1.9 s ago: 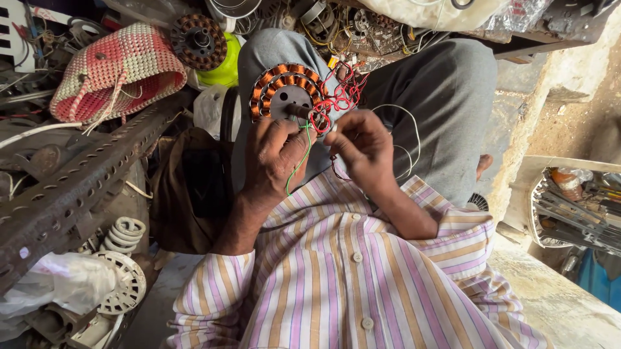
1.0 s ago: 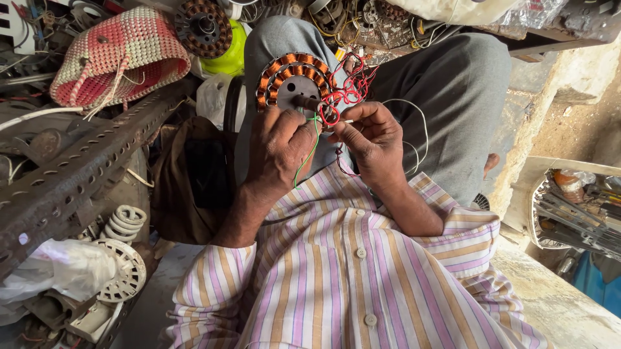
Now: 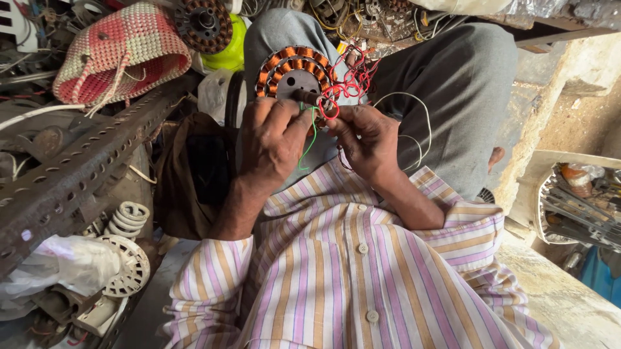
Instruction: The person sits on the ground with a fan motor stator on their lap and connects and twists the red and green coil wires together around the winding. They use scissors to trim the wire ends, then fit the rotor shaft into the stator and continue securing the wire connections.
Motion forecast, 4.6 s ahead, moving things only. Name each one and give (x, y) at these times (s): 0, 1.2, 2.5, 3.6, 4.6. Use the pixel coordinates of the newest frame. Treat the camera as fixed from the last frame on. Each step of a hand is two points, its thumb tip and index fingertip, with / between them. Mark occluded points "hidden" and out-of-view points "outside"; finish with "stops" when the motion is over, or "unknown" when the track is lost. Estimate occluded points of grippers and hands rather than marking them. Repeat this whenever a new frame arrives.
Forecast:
left hand: (308, 125)/(311, 112) (311, 109)/(310, 96) (317, 120)/(322, 113) (320, 130)/(321, 120) (319, 134)/(310, 133)
right hand: (330, 121)/(331, 115) (319, 121)/(328, 108) (335, 126)/(336, 114) (326, 134)/(331, 132) (334, 138)/(331, 129)

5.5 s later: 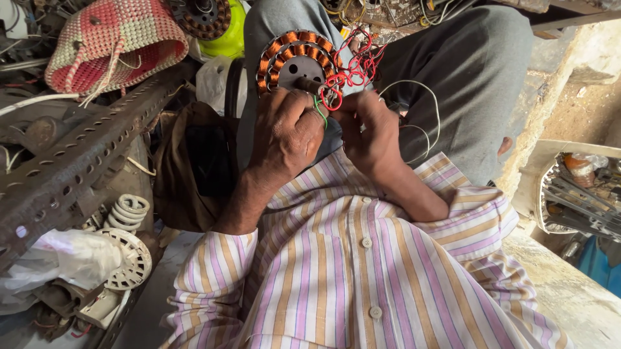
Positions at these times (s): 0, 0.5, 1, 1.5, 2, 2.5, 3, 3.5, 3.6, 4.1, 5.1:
left hand: (321, 120)/(315, 122) (320, 116)/(318, 112) (320, 118)/(319, 106) (318, 118)/(315, 111) (313, 118)/(317, 112) (312, 118)/(306, 128) stops
right hand: (337, 114)/(339, 109) (340, 107)/(341, 109) (341, 108)/(343, 109) (341, 110)/(342, 110) (339, 115)/(345, 98) (336, 115)/(336, 127) (335, 119)/(334, 115) (337, 109)/(335, 110) (338, 111)/(334, 121) stops

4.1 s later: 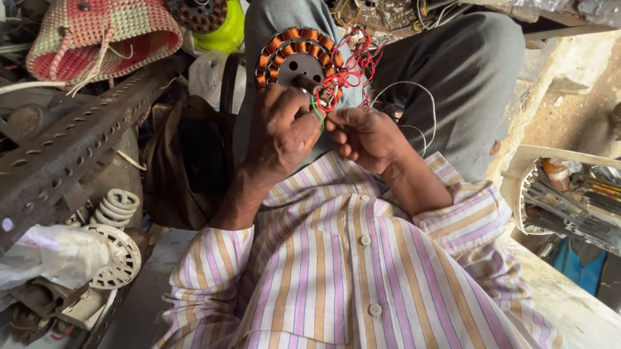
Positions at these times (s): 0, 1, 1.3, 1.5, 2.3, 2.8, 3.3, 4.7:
left hand: (317, 120)/(308, 128) (314, 120)/(308, 128) (314, 120)/(308, 129) (314, 122)/(307, 129) (312, 121)/(306, 129) (313, 122)/(307, 126) (313, 121)/(307, 126) (335, 134)/(315, 115)
right hand: (341, 113)/(337, 123) (336, 109)/(335, 127) (332, 123)/(340, 114) (333, 119)/(332, 122) (330, 122)/(340, 112) (335, 116)/(334, 117) (343, 113)/(341, 111) (332, 125)/(332, 112)

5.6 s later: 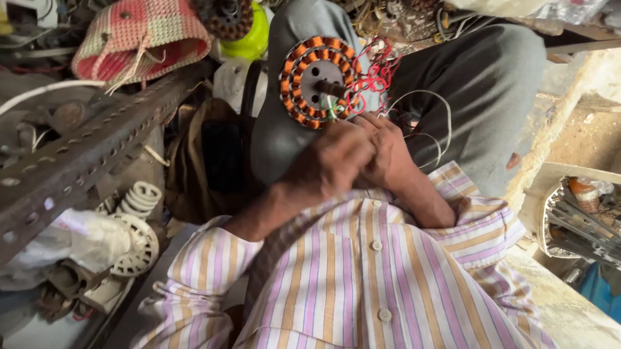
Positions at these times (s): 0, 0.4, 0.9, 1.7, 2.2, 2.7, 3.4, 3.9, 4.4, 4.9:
copper-wound fan motor stator: (321, 81) (318, 75) (318, 77) (324, 78) (325, 76) (330, 76) (332, 73) (328, 69) (330, 73) (324, 76)
left hand: (355, 161)/(365, 152) (336, 127)/(339, 105) (330, 122)/(332, 110) (320, 127)/(332, 113) (324, 123)/(333, 110) (323, 113)/(330, 104) (332, 118)/(339, 106) (335, 121)/(338, 108) (320, 108)/(330, 97) (319, 103)/(323, 89)
right hand: (353, 157)/(345, 133) (353, 137)/(346, 131) (348, 126)/(352, 123) (338, 138)/(354, 122) (335, 137)/(336, 116) (333, 134)/(337, 121) (337, 129)/(342, 120) (340, 129)/(343, 116) (327, 124)/(332, 106) (321, 113)/(321, 111)

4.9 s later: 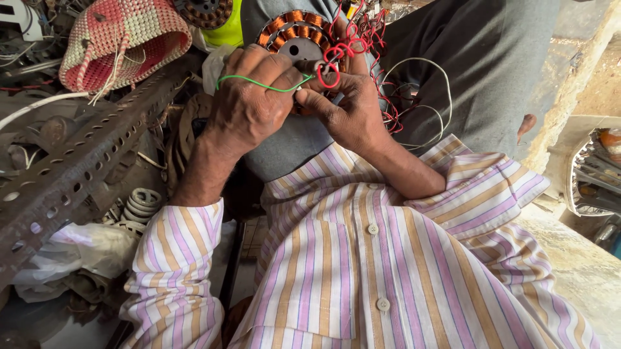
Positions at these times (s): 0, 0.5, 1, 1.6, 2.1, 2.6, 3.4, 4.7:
copper-wound fan motor stator: (299, 55) (304, 53) (302, 65) (307, 61) (311, 56) (303, 59) (309, 56) (315, 58)
tangled red and green lead wires: (347, 47) (356, 44) (349, 60) (363, 64) (380, 52) (364, 35) (373, 38) (352, 7)
left hand: (297, 86)/(298, 71) (273, 83)/(283, 79) (278, 118)/(286, 103) (342, 93)/(342, 71) (350, 68)/(343, 57) (336, 104)/(305, 88) (347, 79)/(337, 55) (333, 10)/outside
right hand: (301, 96)/(302, 94) (342, 91)/(346, 73) (303, 115)/(305, 80) (314, 110)/(314, 85) (314, 87)/(321, 59) (312, 85)/(320, 71) (320, 88)/(331, 66) (307, 94)/(317, 71)

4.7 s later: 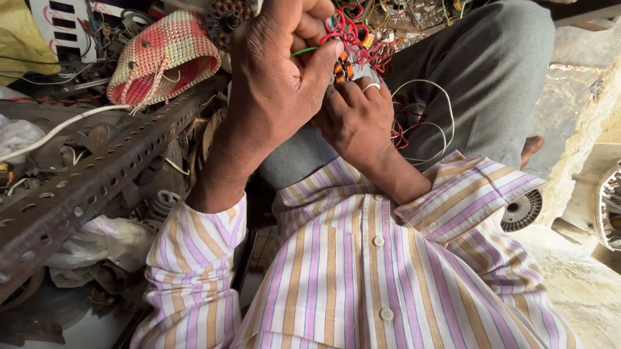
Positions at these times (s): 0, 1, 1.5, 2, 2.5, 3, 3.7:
copper-wound fan motor stator: (325, 78) (319, 91) (311, 88) (311, 89) (311, 89) (312, 80) (305, 80)
tangled red and green lead wires: (351, 35) (329, 32) (326, 39) (342, 49) (352, 44) (332, 32) (308, 38)
grey-handled scissors: hidden hidden hidden (524, 44) (439, 101) (396, 156) (307, 132)
left hand: (335, 38)/(319, 10) (307, 34)/(293, 11) (287, 56)/(304, 56) (304, 74)/(308, 61) (347, 100)/(354, 81) (303, 70)/(306, 64) (265, 85)/(264, 85)

